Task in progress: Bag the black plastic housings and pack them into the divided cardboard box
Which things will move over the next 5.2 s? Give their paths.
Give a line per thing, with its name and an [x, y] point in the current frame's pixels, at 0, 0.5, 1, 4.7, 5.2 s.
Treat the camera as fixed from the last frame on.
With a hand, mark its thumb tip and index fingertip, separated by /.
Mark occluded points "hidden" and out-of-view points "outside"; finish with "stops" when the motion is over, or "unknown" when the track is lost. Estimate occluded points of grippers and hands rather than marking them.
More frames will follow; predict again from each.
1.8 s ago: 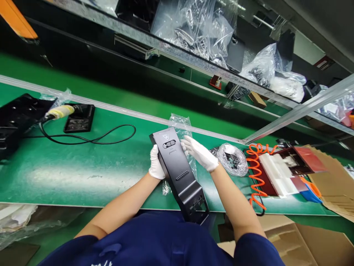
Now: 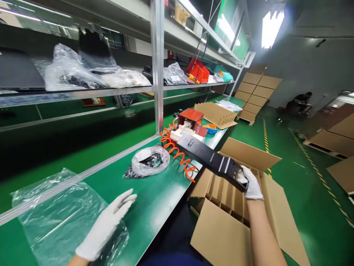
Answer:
black plastic housing: [211, 158] [218, 152] [218, 150] [202, 141] [202, 141]
left hand: [134, 200]/[134, 190] [134, 202]/[131, 197] [132, 202]/[130, 198] unknown
right hand: [242, 167]/[241, 169] [242, 156]/[245, 160] [241, 151]/[245, 155] unknown

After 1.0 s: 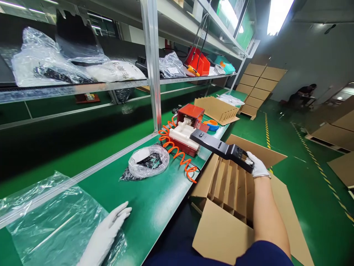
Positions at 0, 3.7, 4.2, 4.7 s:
black plastic housing: [220, 149] [203, 139] stops

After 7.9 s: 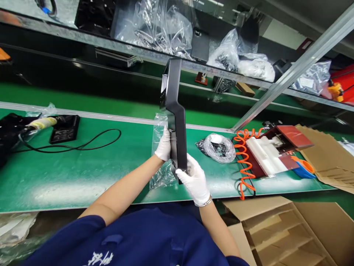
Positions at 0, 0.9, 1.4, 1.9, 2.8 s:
black plastic housing: [177, 118] [186, 135] [191, 140] [189, 127] [200, 147]
right hand: [177, 168]/[181, 154] [190, 142]/[195, 146] [200, 132]/[197, 142] [198, 141]/[190, 144] [230, 154]/[229, 141]

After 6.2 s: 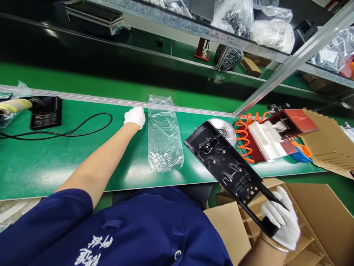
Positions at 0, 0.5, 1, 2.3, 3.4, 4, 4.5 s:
black plastic housing: [230, 170] [223, 189] [211, 191] [205, 172] [188, 147] [190, 144] [182, 144]
clear plastic bag: [164, 134] [164, 132] [166, 129] [175, 130] [177, 137] [188, 138] [182, 142]
left hand: [147, 117]/[145, 115] [169, 156]/[167, 160] [182, 150]/[179, 155] [194, 158]/[189, 161] [196, 166]/[192, 169] [201, 168]/[195, 172] [200, 179]/[195, 183]
right hand: [274, 204]/[278, 190] [269, 218]/[274, 202] [254, 217]/[256, 202] [235, 198]/[238, 187] [213, 172]/[215, 162] [207, 167]/[212, 156] unknown

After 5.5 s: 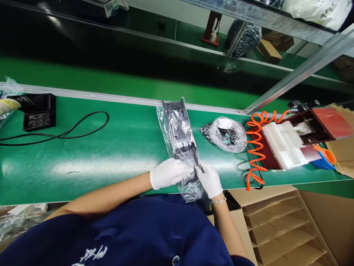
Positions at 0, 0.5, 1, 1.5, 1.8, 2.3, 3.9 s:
black plastic housing: [183, 144] [187, 154] [185, 152] [185, 151] [184, 144] [178, 155] [174, 158]
clear plastic bag: [180, 148] [185, 157] [183, 155] [184, 154] [181, 147] [176, 159] [172, 161]
left hand: [186, 170]/[188, 171] [166, 138]/[170, 138] [163, 143]/[169, 143] [177, 151]/[181, 143] [159, 133]/[147, 112] [168, 148]/[163, 135] [167, 151]/[163, 137]
right hand: [198, 167]/[195, 162] [212, 166]/[210, 166] [215, 167]/[212, 167] [208, 169]/[205, 167] [211, 175]/[209, 169] [210, 190]/[207, 178] [214, 195]/[209, 179]

